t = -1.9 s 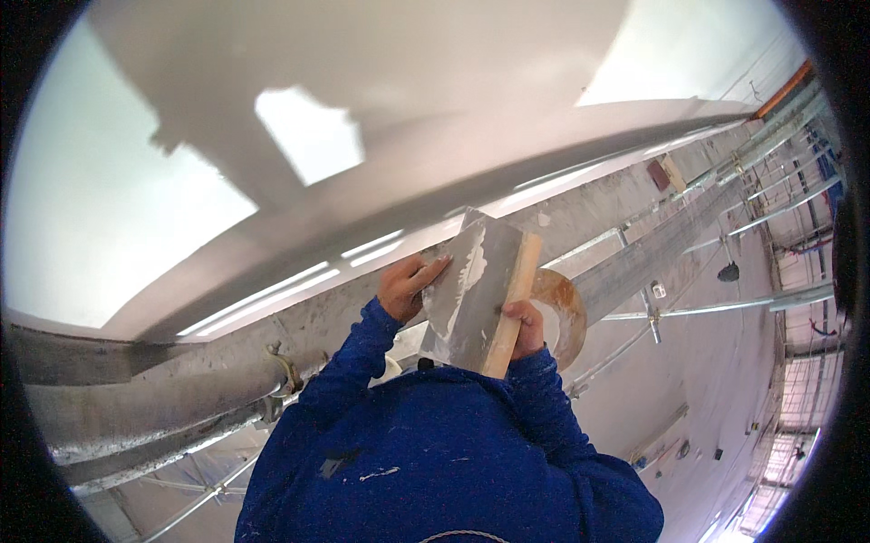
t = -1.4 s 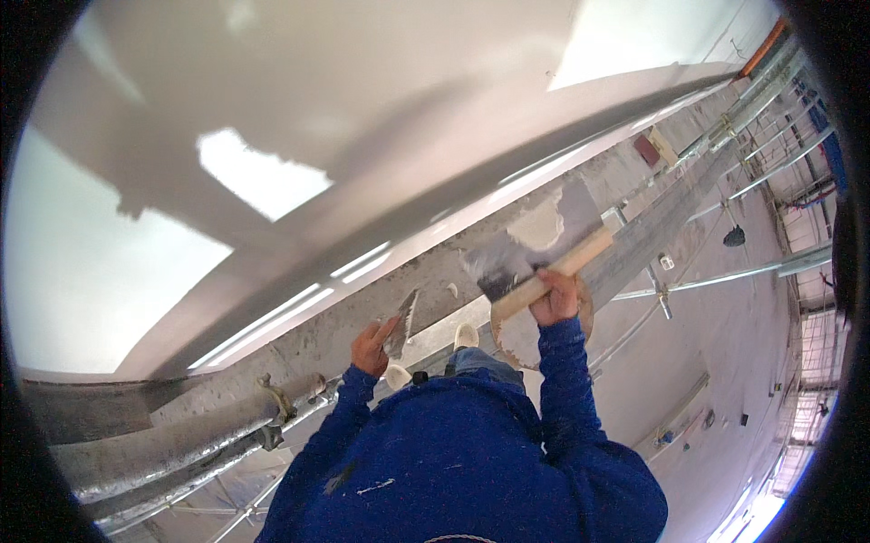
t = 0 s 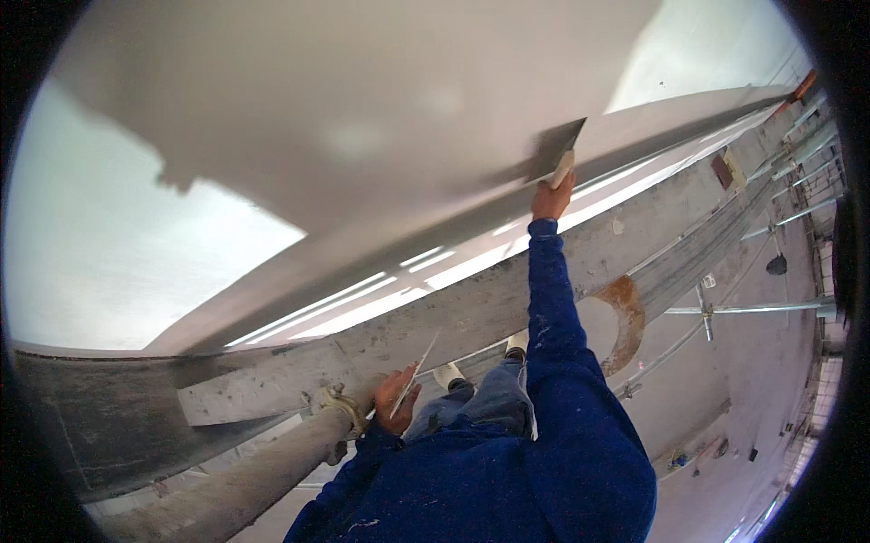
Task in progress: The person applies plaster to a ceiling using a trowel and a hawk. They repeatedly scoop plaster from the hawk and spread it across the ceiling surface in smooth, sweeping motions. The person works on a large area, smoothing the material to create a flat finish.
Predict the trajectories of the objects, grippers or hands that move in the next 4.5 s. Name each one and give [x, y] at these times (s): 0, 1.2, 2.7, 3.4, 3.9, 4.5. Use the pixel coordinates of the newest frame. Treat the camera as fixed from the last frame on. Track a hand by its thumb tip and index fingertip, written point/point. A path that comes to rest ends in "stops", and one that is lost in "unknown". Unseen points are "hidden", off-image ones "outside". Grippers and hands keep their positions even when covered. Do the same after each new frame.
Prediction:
wide steel trowel with wooden grip: [567, 156] [518, 300] [645, 110] [494, 170] [340, 242] [608, 366]
triangular steel putty knife: [417, 369] [438, 377] [446, 364] [446, 387] [418, 390] [477, 382]
left hand: [417, 388]/[414, 371] [438, 398]/[444, 413] [445, 381]/[449, 402] [439, 407]/[438, 413] [422, 409]/[423, 416] [465, 409]/[470, 419]
right hand: [547, 186]/[570, 157] [511, 344]/[513, 326] [630, 136]/[649, 105] [480, 200]/[504, 166] [360, 273]/[354, 239] [594, 397]/[617, 366]

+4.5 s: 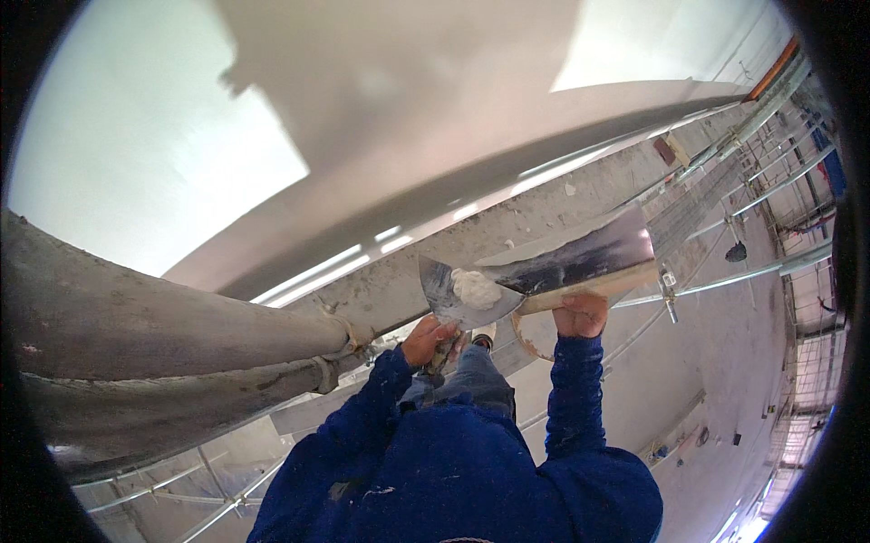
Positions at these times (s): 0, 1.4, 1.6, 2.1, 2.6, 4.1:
wide steel trowel with wooden grip: [578, 263] [542, 119] [494, 139] [377, 188] [317, 227] [621, 189]
triangular steel putty knife: [462, 299] [436, 336] [419, 347] [392, 372] [388, 372] [491, 219]
left hand: [455, 324]/[459, 343] [437, 350]/[437, 371] [421, 362]/[419, 381] [397, 390]/[395, 398] [401, 392]/[395, 396] [490, 241]/[497, 246]
right hand: [572, 294]/[585, 264] [526, 140]/[548, 115] [478, 162]/[502, 137] [365, 216]/[390, 184] [328, 256]/[329, 216] [629, 224]/[622, 188]

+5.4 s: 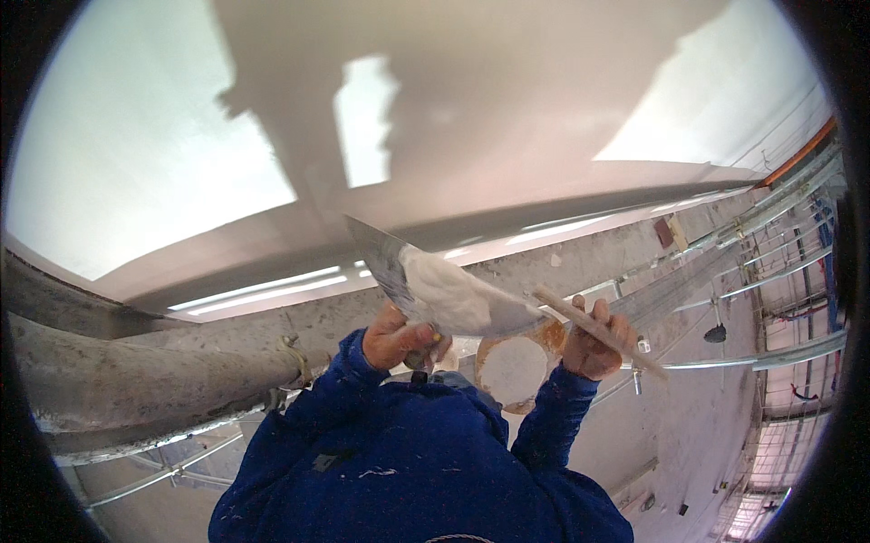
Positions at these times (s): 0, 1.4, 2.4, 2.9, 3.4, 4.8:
wide steel trowel with wooden grip: [595, 330] [578, 253] [533, 202] [432, 219] [436, 269] [586, 191]
triangular steel putty knife: [438, 295] [419, 317] [367, 340] [344, 362] [349, 361] [398, 322]
left hand: [433, 325]/[455, 304] [413, 333]/[416, 312] [367, 361]/[365, 343] [348, 387]/[344, 380] [359, 382]/[359, 390] [393, 337]/[406, 358]
right hand: [612, 352]/[624, 336] [562, 272]/[568, 268] [510, 220]/[529, 206] [413, 241]/[440, 218] [418, 298]/[423, 289] [568, 210]/[582, 202]

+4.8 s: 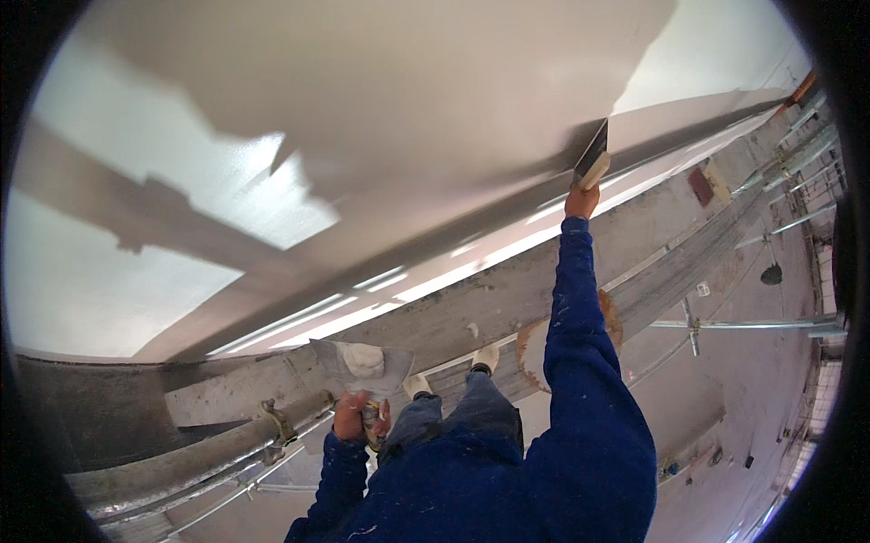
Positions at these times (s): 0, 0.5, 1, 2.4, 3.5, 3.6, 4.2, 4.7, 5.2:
wide steel trowel with wooden grip: [593, 157] [487, 206] [371, 250] [612, 170] [324, 267] [319, 274] [575, 194] [578, 155] [439, 204]
triangular steel putty knife: [366, 373] [332, 389] [321, 416] [364, 366] [321, 429] [322, 430] [340, 401] [351, 390] [335, 412]
left hand: [357, 394]/[381, 406] [320, 408]/[346, 411] [307, 436]/[336, 428] [359, 386]/[380, 381] [309, 450]/[337, 443] [308, 450]/[337, 444] [330, 423]/[355, 417] [343, 411]/[363, 433] [324, 432]/[347, 431]
right hand: [574, 186]/[590, 171] [465, 233]/[493, 208] [355, 278]/[377, 253] [591, 198]/[602, 187] [328, 291]/[331, 266] [325, 298]/[325, 273] [550, 222]/[565, 209] [556, 179]/[580, 161] [424, 231]/[447, 207]

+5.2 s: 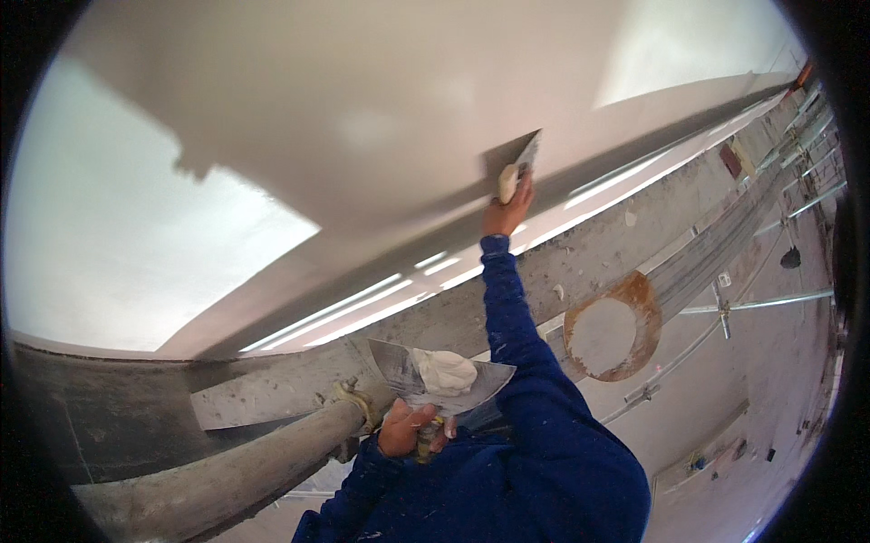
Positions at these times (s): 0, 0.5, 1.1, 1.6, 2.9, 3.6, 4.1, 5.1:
wide steel trowel with wooden grip: [518, 168] [420, 253] [632, 356] [615, 302] [694, 236] [697, 221] [695, 193] [617, 285]
triangular steel putty knife: [439, 381] [432, 401] [499, 375] [524, 291] [562, 289] [528, 287] [466, 310] [454, 321]
left hand: [430, 407]/[451, 405] [421, 429]/[442, 421] [484, 408]/[498, 410] [526, 328]/[538, 324] [544, 317]/[558, 279] [544, 315]/[542, 325] [483, 339]/[488, 341] [458, 356]/[461, 359]
right hand: [502, 197]/[528, 170] [416, 282]/[424, 247] [627, 386]/[621, 349] [624, 344]/[622, 303] [713, 256]/[696, 224] [706, 246]/[701, 230] [703, 224]/[701, 216] [619, 319]/[627, 298]

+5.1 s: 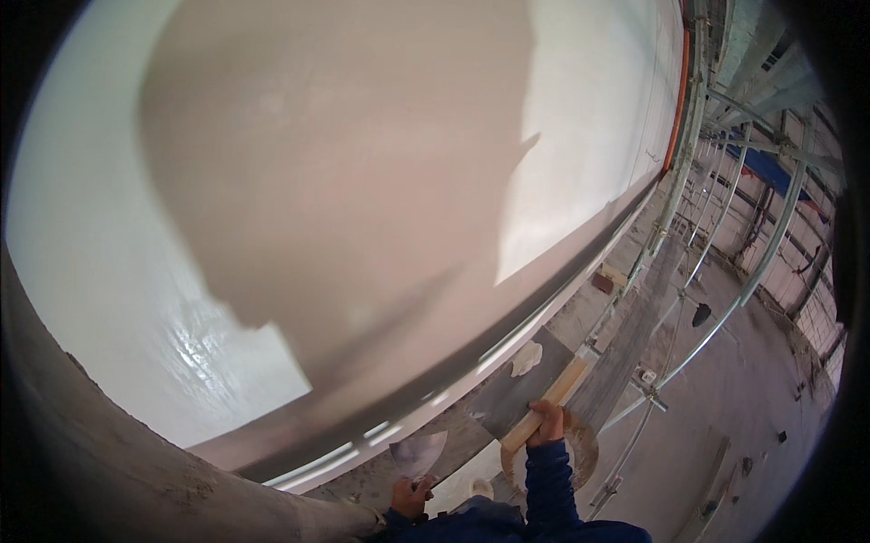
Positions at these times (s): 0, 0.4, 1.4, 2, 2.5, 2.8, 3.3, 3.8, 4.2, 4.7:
wide steel trowel with wooden grip: [527, 390] [513, 389] [533, 356] [572, 267] [571, 168] [558, 151] [501, 148] [275, 210] [453, 278] [513, 366]
triangular steel putty knife: [417, 456] [406, 455] [406, 438] [423, 420] [414, 425] [408, 435] [416, 438] [377, 450] [405, 437] [462, 387]
left hand: [429, 480]/[430, 484] [421, 476]/[421, 481] [426, 456]/[425, 460] [442, 437]/[442, 442] [434, 442]/[434, 446] [429, 452]/[431, 455] [434, 458]/[430, 463] [408, 458]/[408, 459] [416, 459]/[434, 453] [460, 414]/[472, 416]
right hand: [536, 407]/[538, 396] [523, 407]/[524, 396] [543, 367]/[541, 366] [577, 286]/[578, 278] [569, 177]/[569, 160] [554, 164]/[561, 143] [493, 167]/[509, 129] [279, 240]/[295, 169] [473, 331]/[466, 292] [524, 387]/[504, 372]

